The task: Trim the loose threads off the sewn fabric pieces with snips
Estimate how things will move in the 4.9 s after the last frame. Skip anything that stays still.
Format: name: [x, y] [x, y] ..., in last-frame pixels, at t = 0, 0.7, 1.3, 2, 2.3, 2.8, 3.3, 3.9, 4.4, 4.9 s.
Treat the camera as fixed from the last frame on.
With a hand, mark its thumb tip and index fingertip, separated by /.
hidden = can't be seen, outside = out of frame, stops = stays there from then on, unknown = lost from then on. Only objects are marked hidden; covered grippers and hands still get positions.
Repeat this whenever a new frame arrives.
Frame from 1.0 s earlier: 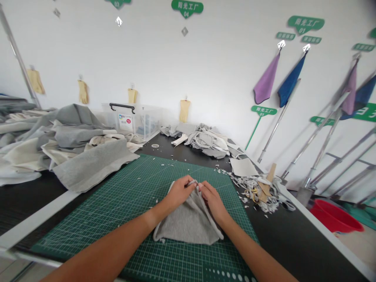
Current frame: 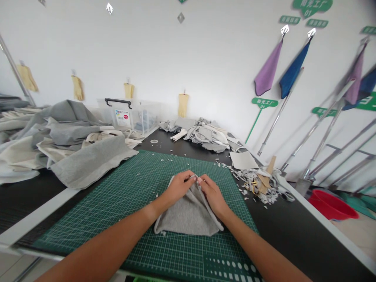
small metal thread snips: hidden hidden hidden [211, 182] [209, 184] [206, 181] [205, 178] [209, 178] stops
left hand: [196, 178]/[197, 182] [196, 178]/[197, 182] [197, 178]/[197, 182] [195, 173]/[198, 177] [191, 210]/[195, 216] [194, 183]/[194, 183] [196, 182]/[194, 182] [197, 182]/[196, 185] stops

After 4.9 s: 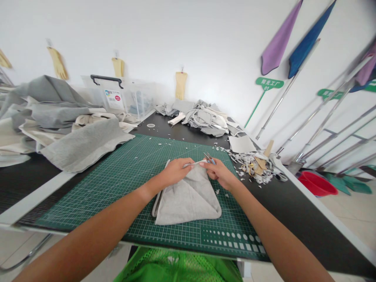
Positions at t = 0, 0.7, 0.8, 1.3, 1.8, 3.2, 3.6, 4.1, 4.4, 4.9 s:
left hand: [194, 166]/[196, 168] [188, 164]/[192, 165] [186, 163]/[190, 163] [192, 168]/[195, 163] [195, 165]/[195, 166] stops
right hand: [202, 165]/[205, 165] [203, 162]/[207, 163] [204, 162]/[205, 162] [199, 163]/[202, 165] [199, 163]/[201, 165] [200, 163]/[201, 165] stops

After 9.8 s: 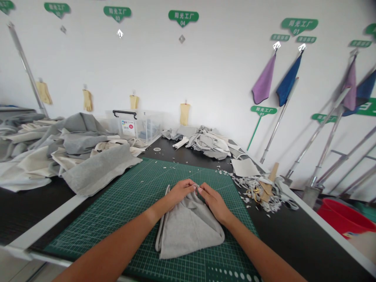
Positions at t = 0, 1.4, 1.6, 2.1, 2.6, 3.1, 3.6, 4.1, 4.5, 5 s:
gray sewn fabric piece: [190, 227] [190, 227] [190, 227] [190, 227] [190, 224] [200, 215] [198, 213] stops
left hand: [197, 187]/[197, 189] [199, 188]/[198, 191] [198, 189]/[198, 191] [198, 188]/[198, 188] [193, 192]/[193, 189] [184, 189]/[183, 187] [179, 184]/[178, 184] [179, 184]/[179, 185] [178, 182]/[180, 182] [190, 179]/[191, 178]

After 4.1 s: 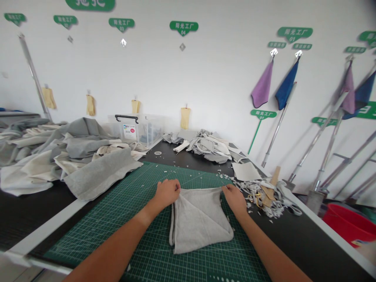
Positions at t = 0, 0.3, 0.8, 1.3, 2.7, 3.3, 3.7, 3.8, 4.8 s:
left hand: [179, 189]/[179, 189] [179, 186]/[181, 186] [190, 183]/[192, 182] [230, 225]/[231, 227] [181, 189]/[179, 192] [177, 184]/[178, 187] [177, 189]/[178, 188] [176, 192]/[179, 191] [189, 186]/[188, 186]
right hand: [225, 187]/[224, 192] [224, 187]/[224, 192] [224, 187]/[223, 192] [224, 188]/[223, 192] [225, 187]/[225, 192] [228, 186]/[227, 191] [229, 186]/[228, 191] [229, 186]/[228, 191] [204, 186]/[202, 185]

